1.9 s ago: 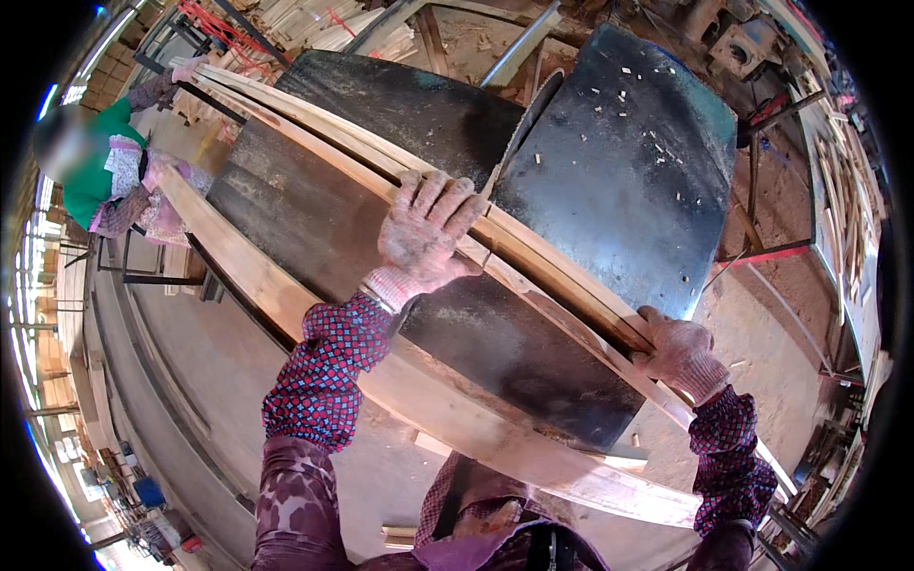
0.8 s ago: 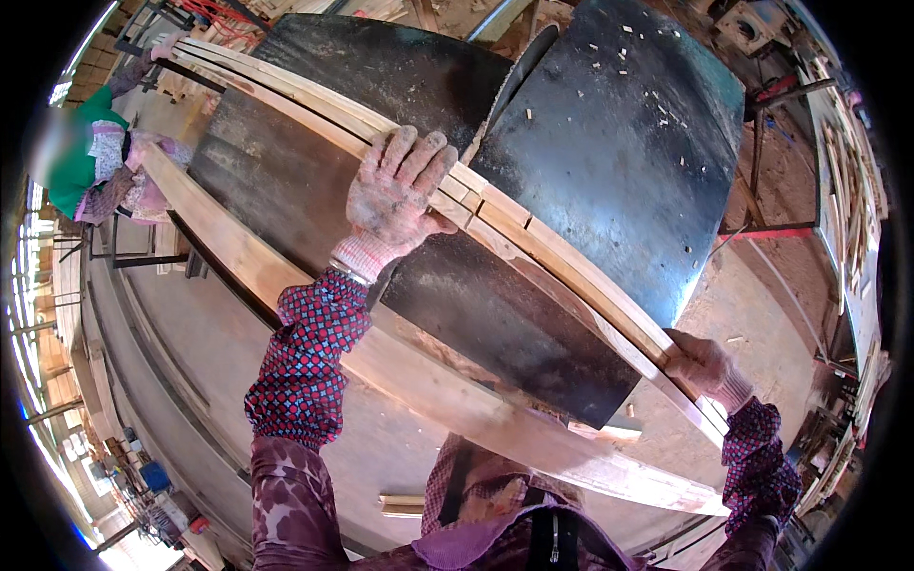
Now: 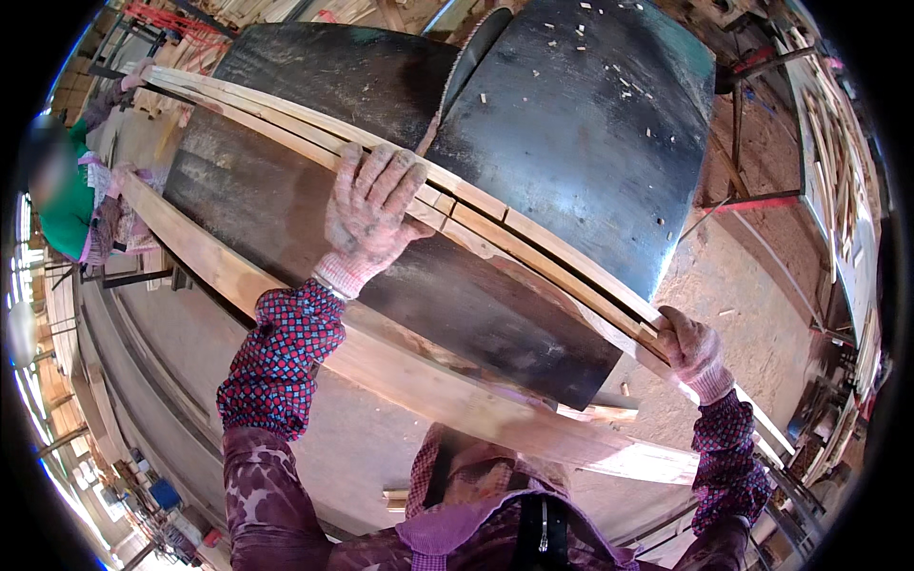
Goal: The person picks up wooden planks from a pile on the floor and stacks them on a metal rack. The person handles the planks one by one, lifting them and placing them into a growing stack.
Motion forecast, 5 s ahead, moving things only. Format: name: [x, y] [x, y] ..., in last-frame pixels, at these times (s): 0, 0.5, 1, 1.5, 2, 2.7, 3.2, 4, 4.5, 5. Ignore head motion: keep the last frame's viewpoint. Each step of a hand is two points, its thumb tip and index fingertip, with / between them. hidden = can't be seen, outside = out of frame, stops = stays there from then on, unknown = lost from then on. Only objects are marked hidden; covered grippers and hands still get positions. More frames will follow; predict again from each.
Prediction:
bundle of long wooden planks with a saw notch: [457, 204] [600, 319] [591, 326] [589, 327] [575, 298] [382, 144] [406, 168] [418, 168] [424, 149] [446, 151]
left hand: [436, 226]/[424, 166] [498, 270]/[529, 250] [538, 329]/[562, 292] [539, 322]/[563, 259] [516, 295]/[532, 240] [344, 164]/[341, 104] [345, 160]/[368, 122] [347, 161]/[383, 105] [351, 148]/[384, 95] [368, 143]/[398, 94]
right hand: [666, 333]/[664, 312] [687, 393]/[689, 363] [669, 399]/[663, 366] [662, 412]/[694, 344] [657, 376]/[680, 349] [518, 246]/[538, 206] [554, 279]/[553, 244] [560, 302]/[591, 226] [572, 281]/[596, 207] [585, 283]/[614, 214]

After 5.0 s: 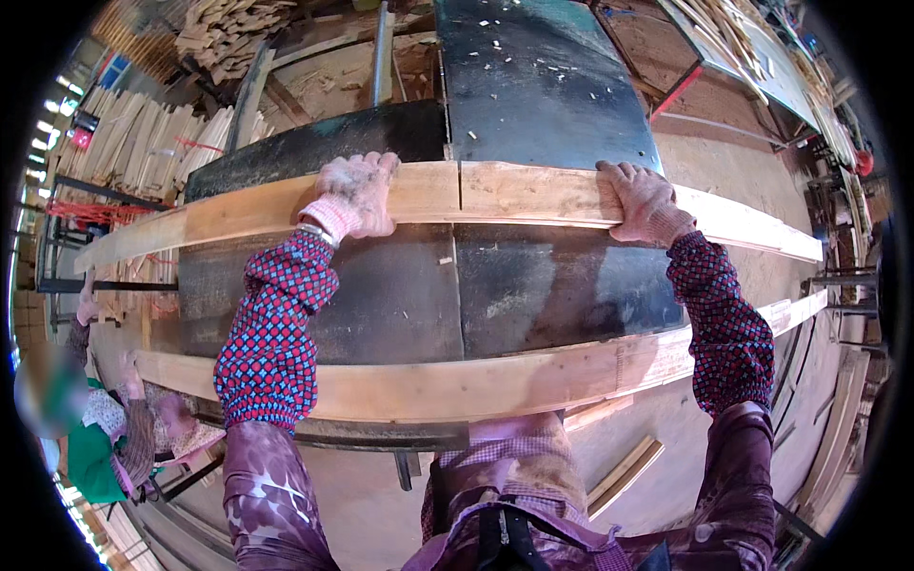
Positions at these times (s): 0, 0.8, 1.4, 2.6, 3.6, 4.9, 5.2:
bundle of long wooden planks with a saw notch: [460, 191] [442, 182] [443, 190] [655, 193] [684, 216] [579, 210] [587, 207]
left hand: [385, 221]/[386, 166] [381, 228]/[344, 165] [667, 310]/[628, 271] [703, 204]/[680, 195] [714, 238]/[690, 231] [700, 221]/[683, 225] [697, 229]/[680, 226]
right hand: [619, 227]/[606, 165] [608, 204]/[587, 150] [666, 224]/[650, 153] [737, 203]/[714, 197] [649, 209]/[639, 212] [681, 226]/[660, 239] [677, 207]/[659, 235]

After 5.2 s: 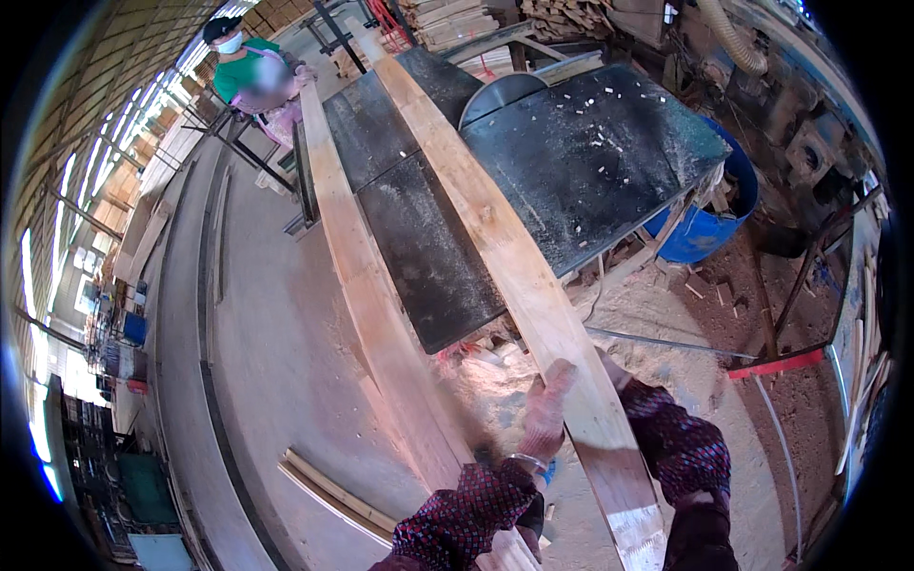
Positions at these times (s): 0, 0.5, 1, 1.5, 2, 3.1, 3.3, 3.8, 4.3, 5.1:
bundle of long wooden planks with a saw notch: [478, 200] [471, 177] [455, 167] [468, 174] [462, 164] [473, 301] [482, 307] [520, 461] [513, 478] [512, 462]
left hand: [566, 368]/[569, 361] [558, 333]/[502, 296] [517, 311]/[481, 270] [572, 336]/[574, 330] [582, 328]/[585, 327] [578, 560]/[579, 560] [578, 524]/[579, 527] outside outside outside
right hand: [577, 332]/[553, 351] [595, 398]/[591, 392] [600, 400]/[593, 393] [603, 402]/[599, 397] [614, 394]/[614, 390] outside outside outside outside outside

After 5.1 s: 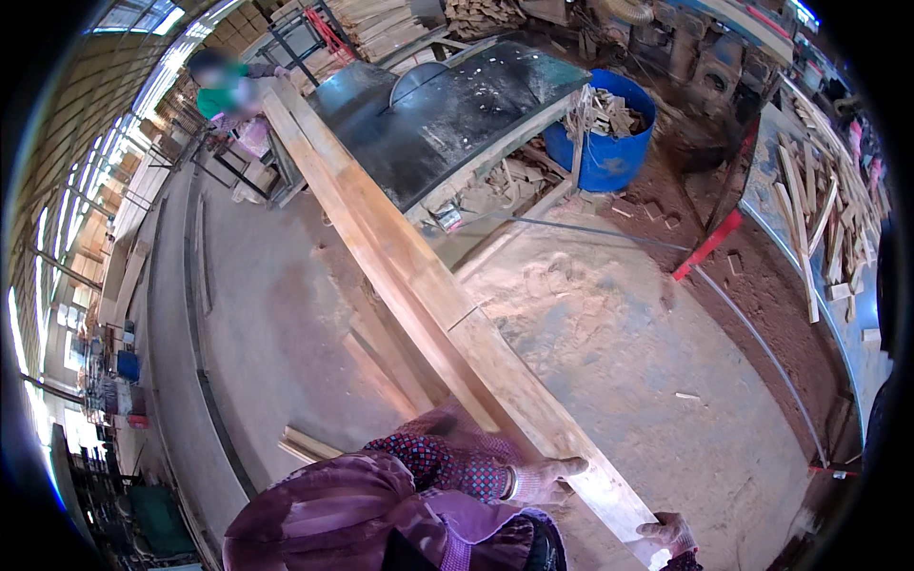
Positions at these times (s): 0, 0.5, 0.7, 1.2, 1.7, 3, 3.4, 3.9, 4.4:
bundle of long wooden planks with a saw notch: [460, 318] [448, 294] [443, 285] [449, 294] [475, 281] [543, 224] [554, 220] [547, 222] [555, 218]
stack of long pale wooden planks: [400, 307] [400, 307] [400, 307] [400, 307] [465, 329] [528, 272] [539, 270] [529, 273] [539, 267]
left hand: [587, 463]/[590, 471] [572, 437]/[575, 446] [566, 430]/[570, 439] [467, 408]/[482, 426] [518, 414]/[521, 387] [585, 355]/[587, 320] [598, 345]/[604, 308] [595, 351]/[598, 317] [600, 343]/[604, 305]
right hand: [641, 530]/[642, 525] [637, 514]/[640, 513] [637, 498]/[641, 498] [639, 494]/[644, 497] [599, 434]/[610, 434] [667, 363]/[670, 372] [688, 347]/[689, 357] [681, 354]/[682, 360] [686, 353]/[690, 356]

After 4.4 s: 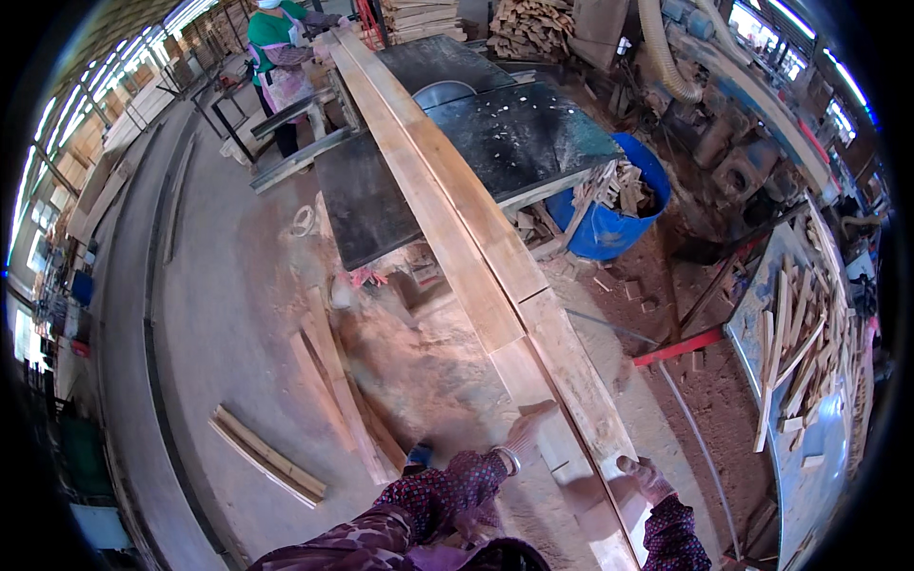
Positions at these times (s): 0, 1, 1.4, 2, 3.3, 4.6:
bundle of long wooden planks with a saw notch: [533, 295] [543, 287] [532, 290] [606, 394] [473, 323] [549, 290]
stack of long pale wooden planks: [501, 335] [516, 326] [507, 329] [528, 379] [440, 359] [519, 330]
left hand: [541, 439]/[557, 405] [554, 428]/[571, 394] [544, 431]/[562, 398] [537, 420]/[550, 391] [476, 464]/[492, 435] [558, 411]/[567, 393]
right hand: [622, 466]/[626, 464] [638, 451]/[638, 458] [628, 454]/[630, 462] [629, 462]/[621, 478] [553, 497]/[558, 484] [627, 452]/[628, 441]

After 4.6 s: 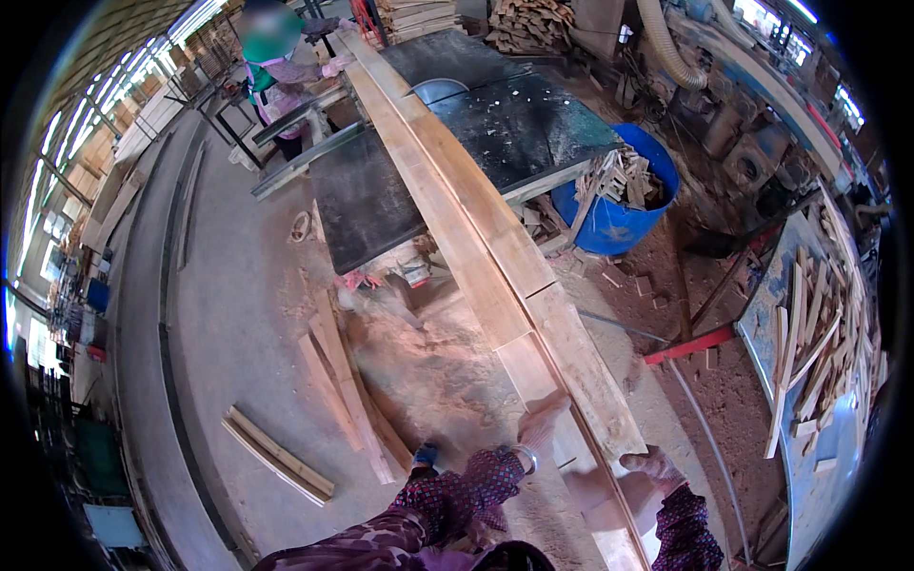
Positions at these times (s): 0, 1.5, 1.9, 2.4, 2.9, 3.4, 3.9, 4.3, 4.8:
bundle of long wooden planks with a saw notch: [540, 290] [441, 332] [435, 335] [439, 342] [458, 388] [462, 430] [471, 465] [460, 487] [448, 485]
stack of long pale wooden planks: [507, 333] [404, 373] [403, 378] [389, 382] [391, 401] [403, 452] [403, 452] hidden hidden
left hand: [551, 416]/[561, 396] [465, 464]/[462, 445] [448, 455]/[456, 440] [434, 460]/[438, 445] [467, 523]/[470, 518] [529, 541]/[516, 522] outside/[535, 559] outside outside
right hand: [621, 460]/[625, 447] [523, 509]/[529, 501] [512, 517]/[520, 506] [520, 517]/[525, 507] [546, 547]/[539, 535] outside/[554, 567] outside outside outside

